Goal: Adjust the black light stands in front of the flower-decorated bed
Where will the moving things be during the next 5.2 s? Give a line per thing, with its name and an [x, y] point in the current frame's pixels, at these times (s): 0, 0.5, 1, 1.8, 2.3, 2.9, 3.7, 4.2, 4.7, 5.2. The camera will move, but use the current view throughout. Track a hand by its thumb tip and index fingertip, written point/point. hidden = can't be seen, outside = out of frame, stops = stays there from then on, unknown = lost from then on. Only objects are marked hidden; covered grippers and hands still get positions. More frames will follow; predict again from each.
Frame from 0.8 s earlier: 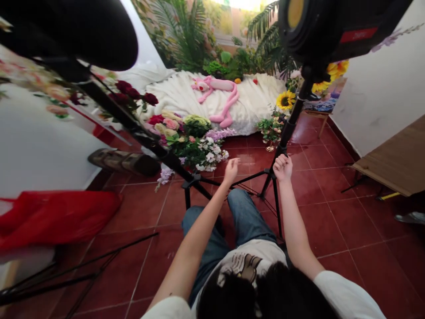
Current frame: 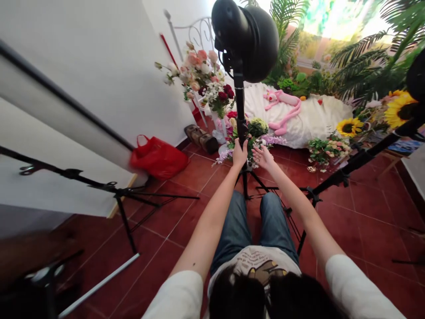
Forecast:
black light stand with dome reflector lamp: [242, 129] [240, 127] [240, 127] [239, 126] [238, 103] stops
right hand: [261, 143]/[256, 147] [249, 135]/[251, 139] [249, 136]/[248, 135] [235, 137]/[239, 136] [234, 111]/[235, 109] [254, 141]/[250, 136] [244, 135]/[250, 134] [248, 136]/[247, 138] [250, 135]/[248, 136] [243, 133]/[251, 136]

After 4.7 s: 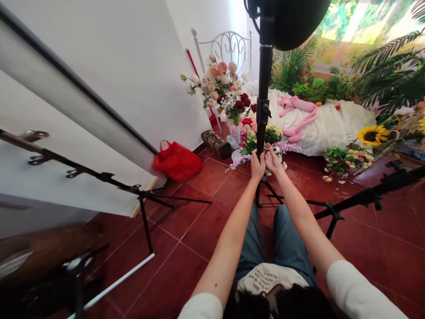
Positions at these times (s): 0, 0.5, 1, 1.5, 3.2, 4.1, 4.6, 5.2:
black light stand with red-labeled LED light: [393, 182] [393, 182] [393, 182] [393, 182] [404, 178] outside outside outside
left hand: [262, 154]/[260, 151] [262, 154]/[260, 150] [262, 154]/[259, 150] [329, 169]/[327, 168] [391, 181]/[382, 192] unknown
right hand: [268, 146]/[265, 146] [262, 143]/[268, 146] [295, 170]/[293, 172] [360, 201]/[358, 200] [339, 204]/[356, 205] [394, 155]/[392, 157] [422, 159]/outside [369, 205]/[375, 213]

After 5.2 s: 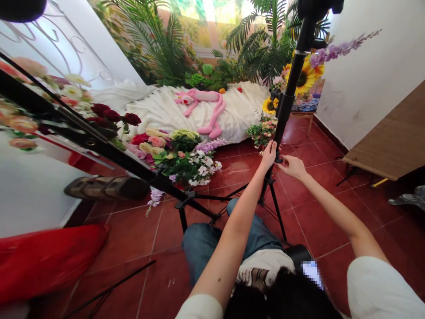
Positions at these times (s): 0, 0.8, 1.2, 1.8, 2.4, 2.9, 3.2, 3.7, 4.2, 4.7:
black light stand with dome reflector lamp: [90, 139] [90, 139] [90, 139] [90, 139] [90, 139] [81, 130] [87, 129] [93, 130] [101, 130] [95, 130]
black light stand with red-labeled LED light: [284, 108] [286, 107] [285, 108] [286, 108] [287, 108] [283, 109] [269, 132] stops
left hand: [275, 140]/[278, 148] [275, 142]/[278, 148] [275, 141]/[278, 148] [275, 141]/[278, 148] [215, 157]/[214, 156] [133, 165]/[142, 165] [137, 167]/[149, 168] [139, 167]/[151, 167] [141, 165]/[149, 165] [140, 164]/[149, 165]
right hand: [276, 163]/[283, 166] [277, 164]/[288, 166] [274, 160]/[278, 157] [275, 154]/[279, 167] [275, 155]/[279, 166] [276, 158]/[277, 169] [215, 165]/[223, 172] unknown

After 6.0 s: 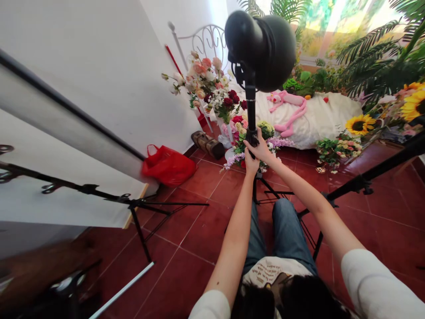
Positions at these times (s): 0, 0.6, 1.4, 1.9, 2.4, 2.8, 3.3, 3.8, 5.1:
black light stand with dome reflector lamp: [252, 135] [252, 135] [252, 136] [252, 136] [253, 135] [253, 137] [250, 145] stops
black light stand with red-labeled LED light: [398, 159] [398, 159] [398, 159] [398, 159] [398, 159] [398, 159] [398, 159] outside outside
left hand: [259, 151]/[254, 146] [260, 149]/[254, 149] [260, 151]/[253, 148] [260, 151]/[254, 148] [261, 151]/[254, 147] [259, 154]/[252, 153] [339, 170]/[338, 170] [376, 169]/[368, 175] [382, 172]/[377, 171]
right hand: [243, 138]/[248, 125] [263, 159]/[263, 144] [261, 149]/[260, 143] [253, 142]/[259, 137] unknown

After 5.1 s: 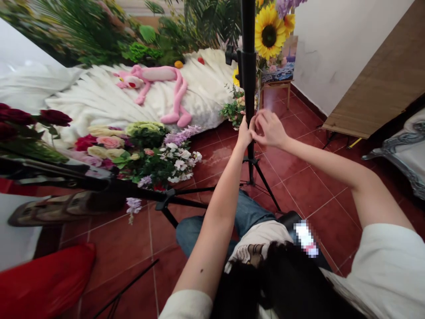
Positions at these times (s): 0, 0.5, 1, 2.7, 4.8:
black light stand with dome reflector lamp: [106, 182] [106, 182] [106, 182] [106, 182] [62, 165]
black light stand with red-labeled LED light: [248, 71] [246, 63] [247, 107] [249, 108] [248, 111]
right hand: [250, 131]/[254, 124] [229, 67]/[241, 13] [234, 112]/[234, 85] [253, 136]/[263, 144] [168, 159]/[180, 170]

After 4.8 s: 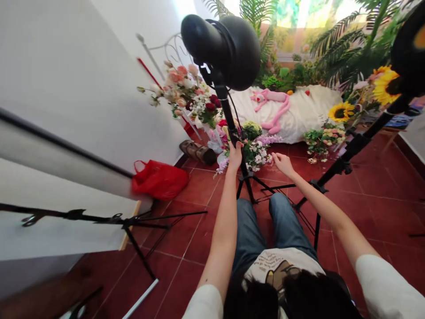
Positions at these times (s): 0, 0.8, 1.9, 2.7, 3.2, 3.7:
black light stand with dome reflector lamp: [233, 133] [233, 134] [232, 130] [226, 101] stops
left hand: [238, 141]/[240, 144] [238, 140]/[240, 142] [230, 146]/[234, 143] [236, 145]/[240, 144] stops
right hand: [272, 152]/[271, 163] [245, 145]/[245, 145] [223, 134]/[227, 127] [241, 134]/[240, 133] [243, 139]/[245, 138] [243, 142]/[240, 142]

